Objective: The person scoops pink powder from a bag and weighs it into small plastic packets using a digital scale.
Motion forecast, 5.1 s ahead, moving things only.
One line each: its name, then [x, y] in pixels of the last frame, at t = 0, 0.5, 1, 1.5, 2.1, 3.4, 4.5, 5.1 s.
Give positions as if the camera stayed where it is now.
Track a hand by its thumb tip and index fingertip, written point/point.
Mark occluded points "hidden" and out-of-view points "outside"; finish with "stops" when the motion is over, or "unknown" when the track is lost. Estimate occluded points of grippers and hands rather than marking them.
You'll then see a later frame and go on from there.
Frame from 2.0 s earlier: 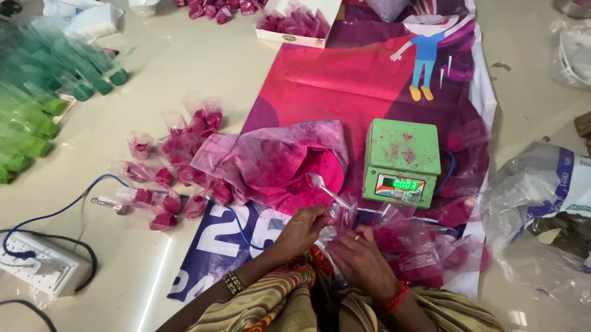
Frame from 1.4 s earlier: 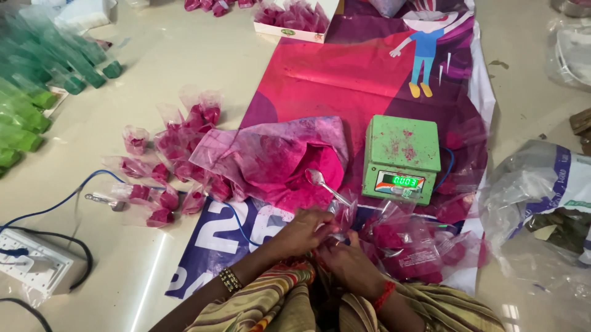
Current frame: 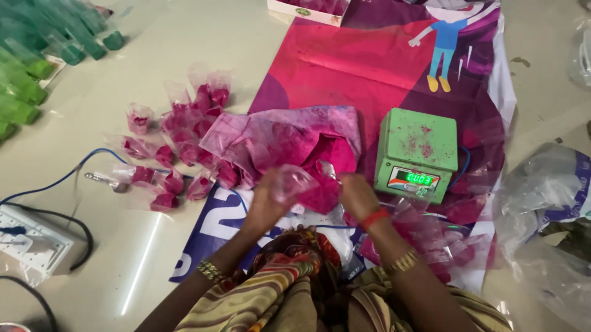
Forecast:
metal spoon: [335, 177] [335, 180] [334, 164] [318, 201] [329, 179] [360, 118] [349, 117] [342, 110]
small clear plastic packet: [294, 183] [228, 142] [223, 127] [217, 123] [211, 118] [211, 141] [202, 143] [198, 144]
left hand: [302, 200]/[293, 184] [235, 158]/[222, 140] [239, 143]/[230, 139] [234, 140]/[221, 135] [228, 134]/[214, 127] [223, 154]/[221, 145] [215, 159]/[206, 147] [210, 159]/[205, 155]
right hand: [342, 186]/[339, 184] [345, 188]/[348, 184] [341, 174]/[343, 173] [323, 206]/[325, 203] [338, 183]/[337, 181] [351, 127]/[360, 127] [345, 128]/[351, 125] [343, 120]/[348, 116]

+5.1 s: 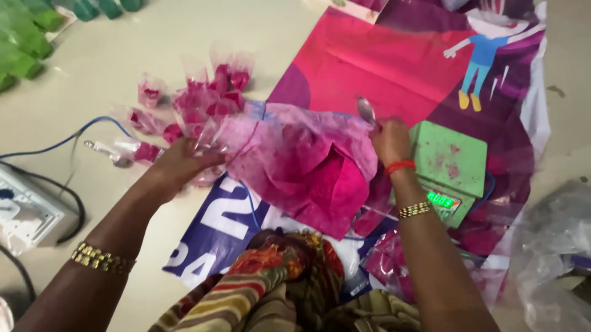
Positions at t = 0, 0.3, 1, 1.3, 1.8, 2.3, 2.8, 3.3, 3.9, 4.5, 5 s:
pink-stained cloth bag of powder: [303, 166] [297, 167] [300, 172] [299, 174] [305, 175] [314, 174] [297, 158] [293, 157] [295, 161] [297, 157] [297, 168]
metal spoon: [371, 118] [339, 107] [340, 138] [345, 143] [356, 136] [356, 136] [382, 116] [375, 123] [321, 99] [364, 89] [332, 194]
small clear plastic packet: [211, 137] [212, 145] [209, 107] [230, 139] [237, 146] [248, 154] [231, 89] [232, 101] [249, 136] [250, 126] [217, 137]
left hand: [222, 158]/[217, 149] [228, 165]/[221, 142] [219, 119]/[225, 117] [250, 127]/[244, 126] [257, 143]/[252, 142] [264, 144]/[268, 145] [244, 114]/[236, 101] [243, 124]/[243, 129] [256, 159]/[251, 139] [265, 146]/[252, 116] [229, 158]/[230, 158]
right hand: [371, 130]/[377, 126] [341, 118]/[342, 113] [343, 145]/[346, 144] [346, 152]/[349, 149] [351, 146]/[356, 143] [350, 146]/[352, 142] [369, 129]/[372, 125] [364, 132]/[369, 128] [314, 113]/[321, 103] [343, 113]/[345, 108] [319, 206]/[319, 198]

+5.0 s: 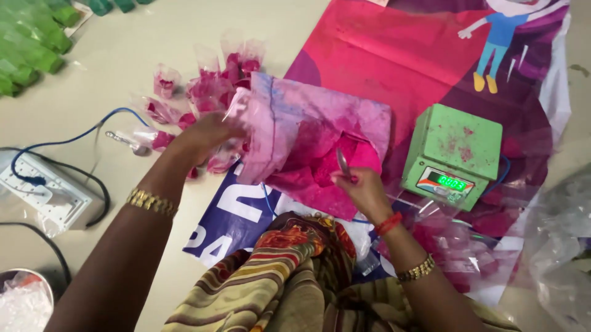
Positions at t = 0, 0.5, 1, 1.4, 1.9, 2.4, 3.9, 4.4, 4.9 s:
pink-stained cloth bag of powder: [312, 143] [313, 152] [317, 150] [315, 147] [311, 145] [301, 148] [308, 142] [308, 135] [302, 136]
metal spoon: [345, 168] [374, 178] [381, 176] [384, 160] [397, 114] [391, 98] [420, 106] [402, 110] [380, 144]
small clear plastic packet: [236, 113] [264, 140] [275, 92] [264, 93] [260, 102] [249, 123] [222, 108] [234, 92] [238, 97]
left hand: [248, 132]/[248, 134] [270, 156]/[264, 160] [285, 117]/[276, 113] [269, 116]/[269, 116] [268, 125]/[261, 113] [255, 141]/[250, 128] [230, 123]/[234, 128] [251, 113]/[249, 114] [250, 117]/[239, 99]
right hand: [333, 179]/[333, 173] [365, 185]/[371, 184] [369, 184]/[372, 182] [371, 170]/[370, 168] [389, 122]/[393, 127] [377, 101]/[379, 108] [404, 119]/[413, 122] [387, 123]/[396, 119] [368, 157]/[379, 155]

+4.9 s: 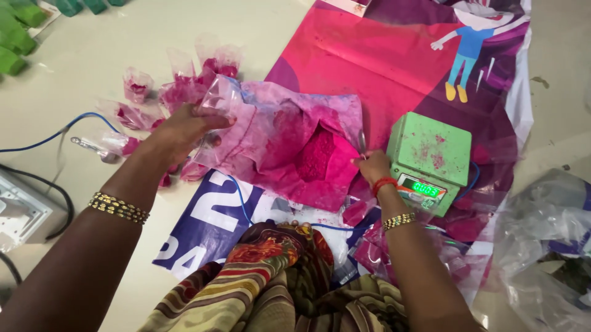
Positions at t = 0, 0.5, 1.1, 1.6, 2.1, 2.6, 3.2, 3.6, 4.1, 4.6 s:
pink-stained cloth bag of powder: [284, 140] [282, 138] [287, 140] [280, 140] [277, 143] [276, 152] [269, 164] stops
metal spoon: [363, 148] [355, 132] [330, 207] [342, 170] [322, 211] [336, 178] [374, 173] [310, 218] [310, 196] [348, 172]
small clear plastic packet: [217, 101] [225, 100] [217, 101] [215, 100] [210, 93] [207, 98] [277, 168] [293, 219] [292, 204] [282, 199]
left hand: [229, 122]/[219, 103] [234, 124]/[215, 94] [230, 126]/[224, 108] [227, 125]/[224, 112] [224, 116]/[221, 121] [220, 121]/[215, 116] [281, 188]/[274, 158] [296, 225]/[311, 202] [295, 224]/[287, 177] [280, 216]/[269, 187]
right hand: [352, 160]/[362, 159] [346, 146]/[357, 144] [335, 217]/[335, 207] [355, 177]/[350, 174] [330, 219]/[328, 219] [341, 193]/[336, 181] [333, 180]/[327, 171] [301, 237]/[296, 224] [296, 213]/[301, 215] [342, 195]/[344, 184]

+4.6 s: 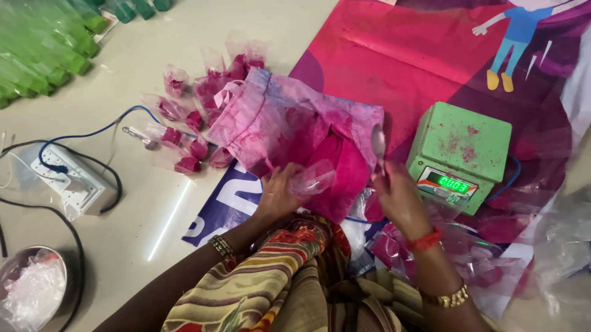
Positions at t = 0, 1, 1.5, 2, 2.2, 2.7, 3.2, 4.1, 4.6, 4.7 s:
metal spoon: [380, 155] [360, 154] [359, 171] [389, 158] [391, 160] [386, 165] [365, 152] [353, 181] [366, 175] [373, 171]
small clear plastic packet: [312, 180] [302, 177] [314, 167] [327, 155] [330, 157] [336, 158] [346, 156] [314, 145] stops
left hand: [310, 196]/[300, 168] [302, 194]/[298, 171] [312, 185]/[300, 162] [315, 168]/[311, 149] [321, 167]/[312, 150] [326, 174]/[316, 146] [342, 170]/[330, 141] [315, 163]/[301, 143] [318, 167]/[305, 143] [320, 166]/[309, 143]
right hand: [373, 178]/[375, 167] [370, 163]/[366, 154] [367, 176]/[362, 171] [402, 165]/[394, 159] [404, 167]/[397, 161] [404, 171]/[394, 165] [371, 170]/[358, 159] [367, 186]/[362, 180] [383, 182]/[379, 176] [394, 179]/[389, 171]

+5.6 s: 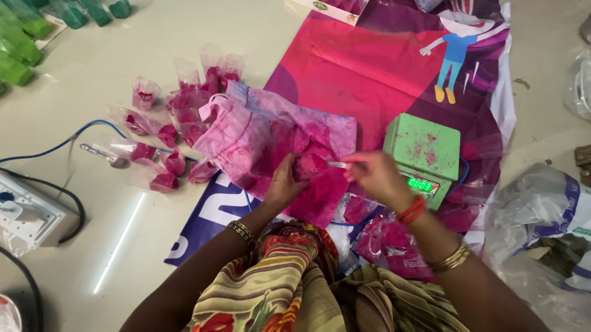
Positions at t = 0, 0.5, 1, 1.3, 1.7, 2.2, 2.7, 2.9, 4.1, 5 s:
metal spoon: [334, 164] [341, 170] [322, 198] stops
small clear plastic packet: [309, 165] [292, 159] [304, 166] [313, 161] [322, 158] [328, 155] [318, 157] [327, 158] [378, 103] [378, 103]
left hand: [308, 183]/[299, 155] [302, 179]/[292, 156] [319, 180]/[309, 155] [307, 175]/[303, 157] [306, 170]/[309, 171] [302, 161]/[303, 163] [300, 160]/[298, 159] [307, 169]/[309, 166] [319, 294]/[331, 288] [324, 227]/[324, 228]
right hand: [349, 169]/[340, 161] [355, 179]/[353, 172] [318, 167]/[314, 161] [336, 154]/[330, 155] [343, 157]/[337, 152] [356, 166]/[350, 162] [343, 159]/[341, 153] [344, 143]/[342, 140] [342, 245]/[340, 226] [357, 226]/[358, 219]

